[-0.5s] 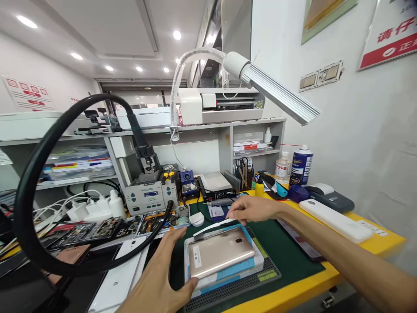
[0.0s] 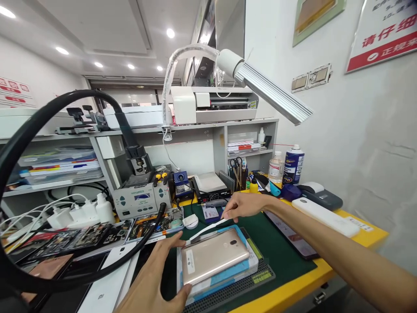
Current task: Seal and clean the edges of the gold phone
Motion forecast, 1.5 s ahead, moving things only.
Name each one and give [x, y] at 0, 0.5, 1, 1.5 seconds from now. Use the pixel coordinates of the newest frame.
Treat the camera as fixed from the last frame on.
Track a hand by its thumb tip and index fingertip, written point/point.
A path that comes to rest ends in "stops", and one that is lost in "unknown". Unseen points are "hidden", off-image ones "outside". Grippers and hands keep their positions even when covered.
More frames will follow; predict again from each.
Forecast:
white cleaning brush: [208, 230] [251, 216] [201, 243] [185, 230]
left hand: [177, 278]/[179, 234] [178, 279]/[181, 236] [182, 288]/[182, 236] [184, 292]/[178, 231]
right hand: [224, 218]/[224, 221] [265, 209]/[273, 216] [220, 221]/[225, 225] [200, 214]/[204, 218]

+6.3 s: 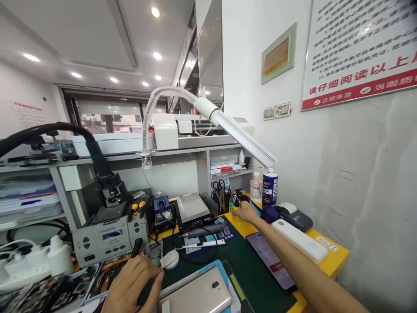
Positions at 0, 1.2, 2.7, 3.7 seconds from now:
small yellow bottle with nozzle: [235, 210] [225, 302] [235, 212] [235, 212]
small white wiping cloth: [169, 258] [169, 258] [169, 258] [168, 249]
left hand: [157, 274]/[161, 277] [157, 277]/[161, 281] [148, 257]/[149, 264] [166, 248]/[160, 254]
right hand: [231, 206]/[235, 207] outside/[230, 311] [208, 215]/[213, 226] [209, 219]/[212, 233]

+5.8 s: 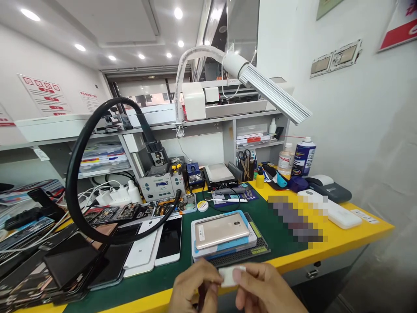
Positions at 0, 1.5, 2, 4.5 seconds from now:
small white wiping cloth: [230, 276] [227, 214] [207, 218] [237, 216]
left hand: [207, 271]/[218, 273] [197, 244]/[198, 215] [196, 242]/[198, 214] unknown
right hand: [234, 251]/[230, 275] [228, 225]/[226, 228] [214, 226]/[213, 228] [243, 222]/[238, 222]

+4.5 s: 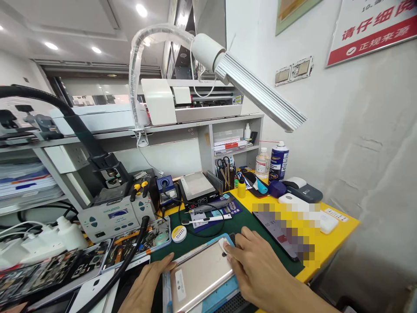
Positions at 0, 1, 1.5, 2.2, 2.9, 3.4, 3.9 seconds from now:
small white wiping cloth: [223, 244] [191, 247] [197, 242] [218, 234] [195, 257] [204, 244] [205, 243]
right hand: [232, 254]/[225, 255] [195, 260]/[192, 262] [204, 257]/[198, 251] [226, 244]/[220, 242] [201, 277]/[198, 268] [208, 266]/[204, 257] [210, 256]/[210, 262]

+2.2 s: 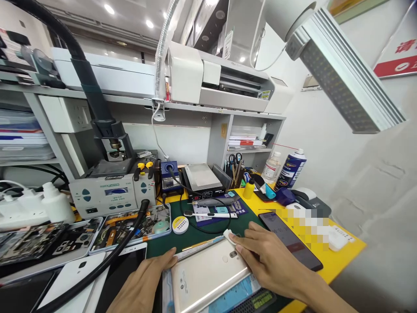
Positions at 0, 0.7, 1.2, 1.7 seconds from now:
small white wiping cloth: [228, 234] [199, 255] [212, 243] [214, 242]
right hand: [239, 247]/[229, 243] [206, 279]/[201, 268] [216, 268]/[210, 257] [221, 258]/[217, 264]

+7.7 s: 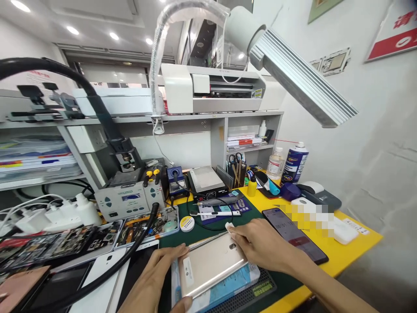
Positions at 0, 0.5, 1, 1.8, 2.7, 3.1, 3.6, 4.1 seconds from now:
small white wiping cloth: [229, 227] [198, 241] [174, 251] [181, 273] [188, 299] [197, 312] [226, 271] [225, 269]
left hand: [179, 291]/[185, 246] [177, 297]/[175, 243] [176, 297]/[171, 238] [175, 300]/[175, 242] [168, 303]/[184, 259] [173, 300]/[183, 257] [189, 299]/[191, 260] [188, 295]/[193, 265]
right hand: [236, 233]/[235, 240] [204, 252]/[208, 262] [189, 270]/[191, 278] [195, 302]/[197, 310] outside/[189, 303] outside/[198, 303] [243, 308]/[225, 275] [236, 304]/[222, 272]

